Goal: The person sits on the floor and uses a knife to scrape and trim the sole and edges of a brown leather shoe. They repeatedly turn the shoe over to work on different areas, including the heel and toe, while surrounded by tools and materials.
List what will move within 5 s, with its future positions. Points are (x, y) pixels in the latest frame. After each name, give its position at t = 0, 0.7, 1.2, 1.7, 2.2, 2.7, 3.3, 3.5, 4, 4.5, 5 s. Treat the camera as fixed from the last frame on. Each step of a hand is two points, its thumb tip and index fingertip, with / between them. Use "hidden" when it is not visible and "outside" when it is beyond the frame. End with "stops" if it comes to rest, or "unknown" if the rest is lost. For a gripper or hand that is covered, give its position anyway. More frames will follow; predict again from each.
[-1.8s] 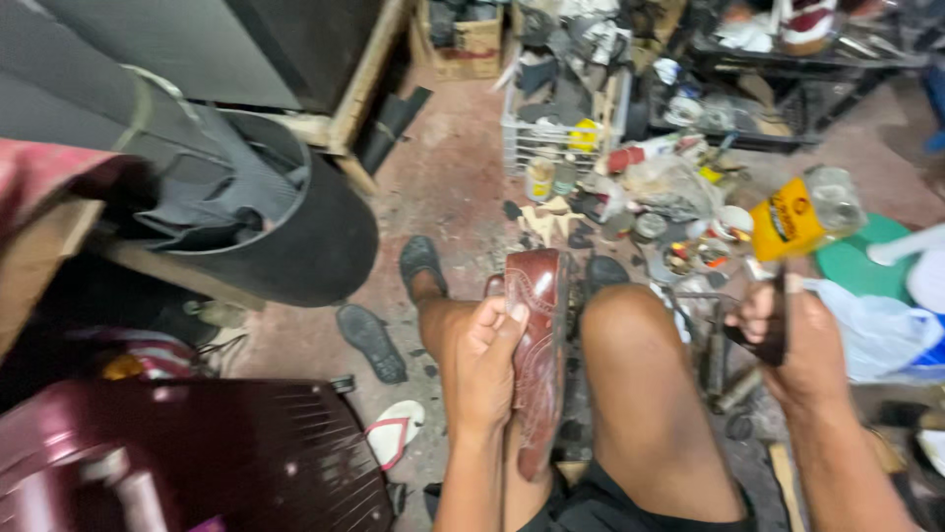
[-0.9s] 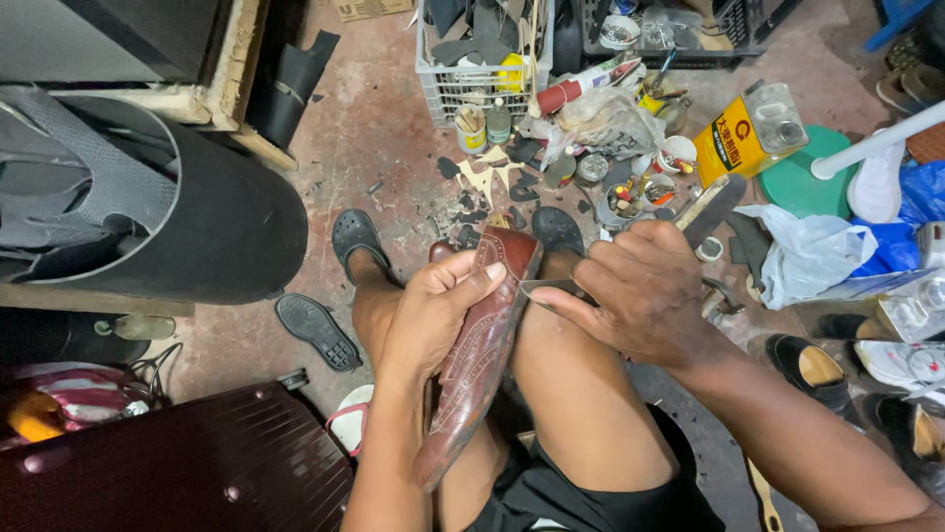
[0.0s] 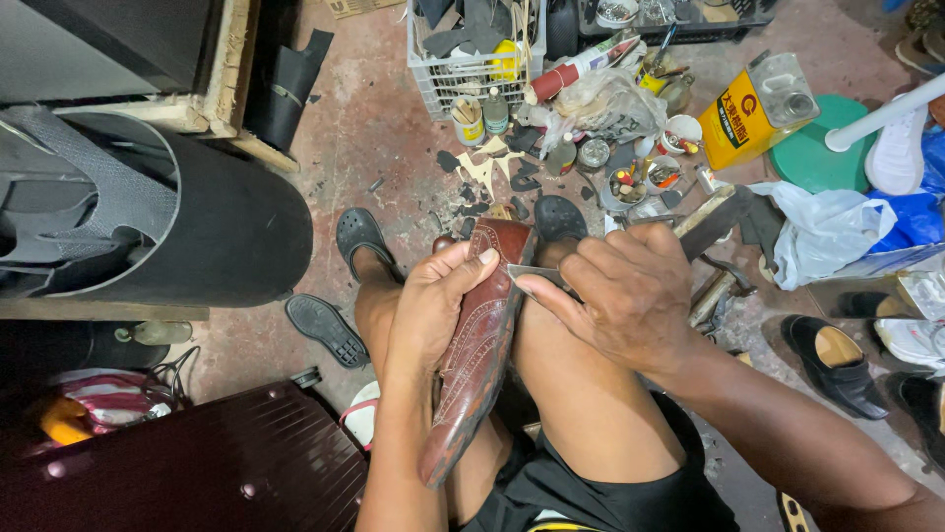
brown leather shoe: (475, 349) (484, 349) (484, 344) (479, 341) (493, 341) stops
curved-blade knife: (539, 276) (538, 263) (538, 266) (541, 285) (540, 244) (545, 236) (544, 225) (545, 226) (543, 233) (541, 250) (549, 239)
left hand: (488, 254)/(503, 255) (493, 252)/(508, 256) (491, 247)/(509, 253) (488, 246)/(506, 245) (505, 241)/(522, 244) (505, 238)/(525, 237) (511, 238)/(528, 240) (511, 238)/(529, 238) (505, 237)/(524, 236) (501, 237)/(515, 239) (505, 235)/(524, 235)
right hand: (523, 285)/(576, 285) (523, 268)/(578, 278) (526, 274)/(575, 280) (526, 290)/(576, 284) (531, 242)/(572, 244) (534, 234)/(583, 247) (536, 225)/(585, 240) (535, 226)/(588, 239) (534, 232)/(584, 248) (533, 252)/(584, 264) (541, 238)/(588, 245)

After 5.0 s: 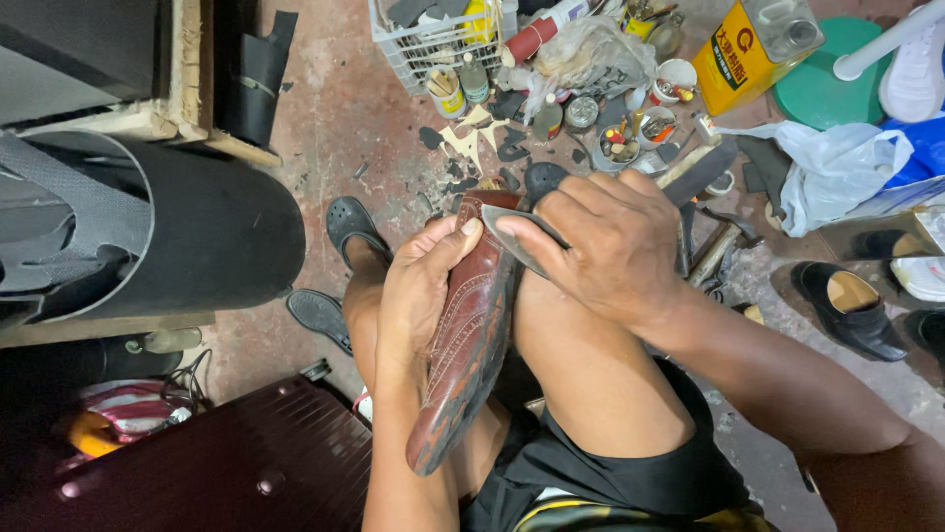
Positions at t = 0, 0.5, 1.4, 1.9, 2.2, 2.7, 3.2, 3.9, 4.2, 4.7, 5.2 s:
curved-blade knife: (512, 228) (512, 224) (506, 262) (506, 233) (507, 244) (502, 265) (510, 254) (502, 259) (491, 266) (488, 292) (494, 304)
right hand: (503, 227)/(554, 230) (503, 224)/(554, 233) (503, 264)/(547, 258) (502, 237)/(552, 241) (502, 247)/(555, 253) (502, 263)/(556, 262) (504, 260)/(553, 261) (498, 260)/(547, 262) (488, 270)/(538, 274) (483, 296)/(527, 293) (487, 323)/(534, 313)

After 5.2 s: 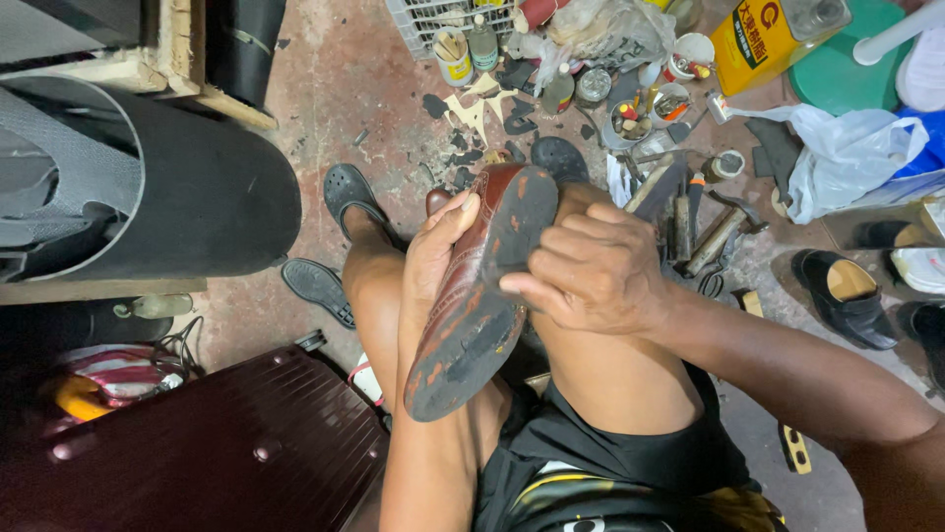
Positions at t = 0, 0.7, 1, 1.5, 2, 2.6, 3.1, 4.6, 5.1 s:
curved-blade knife: (512, 275) (508, 220) (500, 249) (495, 248) (501, 263) (485, 242) (479, 267) (477, 272) (472, 275)
left hand: (471, 197)/(498, 189) (464, 200)/(490, 193) (463, 202)/(493, 192) (463, 198)/(489, 195) (466, 205)/(495, 204) (455, 196)/(489, 198) (450, 198)/(483, 194) stops
right hand: (504, 294)/(554, 286) (504, 221)/(557, 233) (496, 245)/(547, 251) (490, 252)/(537, 257) (496, 268)/(541, 272) (486, 237)/(497, 210) (497, 271)/(461, 232) (500, 275)/(457, 243) (495, 265)/(450, 238)

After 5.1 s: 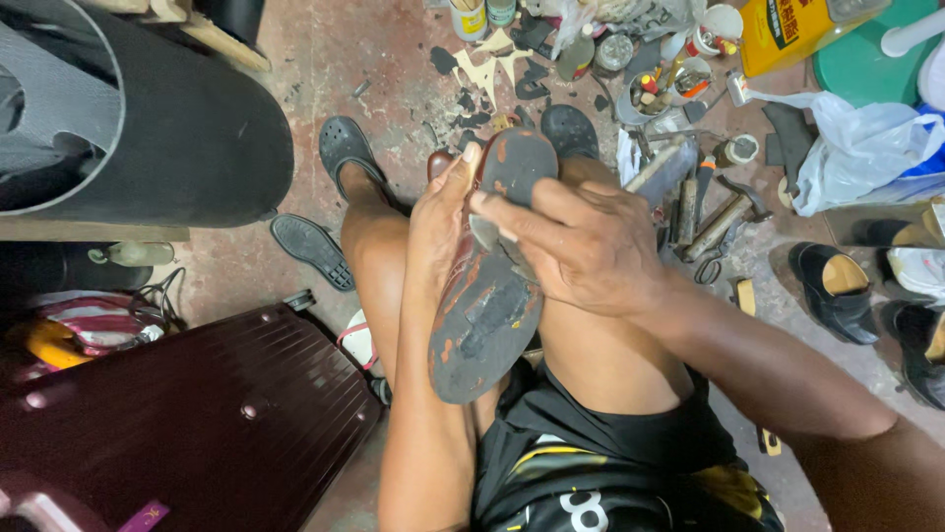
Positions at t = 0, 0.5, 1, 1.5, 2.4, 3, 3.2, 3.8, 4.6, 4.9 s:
brown leather shoe: (490, 269) (494, 263) (502, 261) (503, 269) (513, 248) (511, 291) (511, 287) (519, 295) (506, 299) (505, 296)
curved-blade knife: (496, 242) (491, 268) (501, 204) (494, 235) (660, 197) (560, 256) (558, 257) (665, 229) (548, 160) (548, 186)
left hand: (471, 151)/(508, 153) (478, 140)/(513, 138) (486, 143)/(519, 137) (486, 148)/(516, 152) (465, 141)/(511, 138) (510, 164)/(510, 190) (520, 155)/(516, 185) (512, 181)/(518, 196) (492, 171)/(509, 187) (492, 172)/(509, 184)
right hand: (520, 234)/(477, 201) (511, 256)/(481, 220) (523, 203)/(501, 158) (522, 240)/(483, 207) (659, 159)/(635, 148) (557, 263)/(580, 236) (554, 270)/(575, 237) (661, 182)/(629, 199) (553, 149)/(544, 91) (548, 180)/(537, 132)

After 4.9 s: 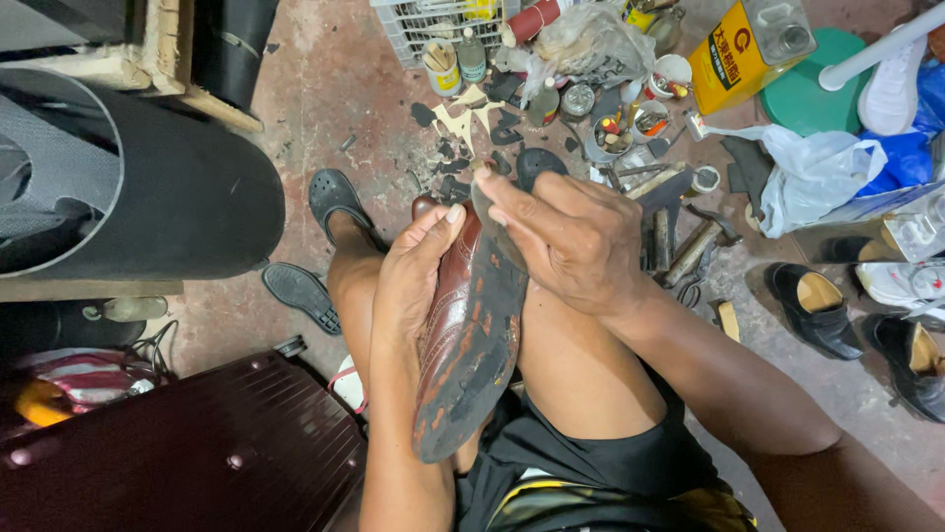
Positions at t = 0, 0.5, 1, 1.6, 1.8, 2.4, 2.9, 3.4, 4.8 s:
brown leather shoe: (472, 325) (477, 337) (476, 337) (476, 342) (472, 341) (470, 343) (466, 337) (458, 341) (428, 309)
curved-blade knife: (495, 222) (514, 205) (505, 201) (501, 224) (500, 236) (501, 265) (484, 237) (476, 270) (638, 237)
left hand: (453, 213)/(469, 222) (454, 233)/(465, 248) (467, 224)/(466, 249) (465, 218)/(469, 246) (462, 218)/(466, 243) (459, 217)/(462, 237) (461, 213)/(472, 225) (455, 218)/(458, 231) (400, 235)/(417, 237)
right hand: (496, 216)/(478, 175) (518, 187)/(518, 143) (504, 182)/(504, 137) (499, 214)/(497, 174) (498, 225)/(491, 186) (500, 260)/(485, 227) (491, 227)/(483, 189) (482, 266)/(461, 234) (642, 201)/(610, 195)

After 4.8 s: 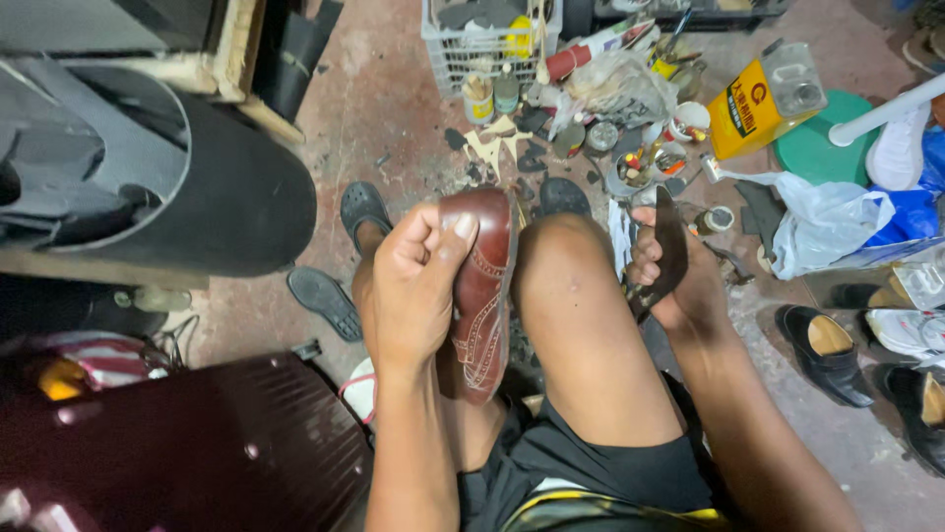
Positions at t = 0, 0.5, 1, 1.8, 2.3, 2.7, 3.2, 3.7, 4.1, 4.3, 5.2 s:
brown leather shoe: (481, 291) (388, 294) (403, 335) (384, 317) (360, 296) (358, 291) (374, 288) (387, 294) (393, 307) (395, 305) (420, 302)
curved-blade knife: (664, 254) (765, 213) (533, 330) (525, 349) (530, 339) (527, 330) (522, 329) (476, 341) (403, 340) (408, 339) (416, 342)
left hand: (465, 221)/(477, 225) (320, 312)/(329, 321) (337, 392)/(339, 410) (317, 376)/(357, 341) (380, 379)/(367, 361) (405, 381)/(381, 373) (398, 375)/(394, 362) (370, 352)/(387, 359) (363, 353)/(395, 344) (369, 349)/(400, 337) (381, 336)/(406, 332)
right hand: (670, 221)/(640, 214) (758, 170)/(718, 193) (516, 307)/(489, 313) (509, 311)/(485, 327) (512, 297)/(486, 309) (512, 293)/(484, 305) (510, 298)/(484, 310) (471, 315)/(450, 288) (415, 328)/(368, 304) (423, 329)/(375, 303) (426, 330)/(385, 304)

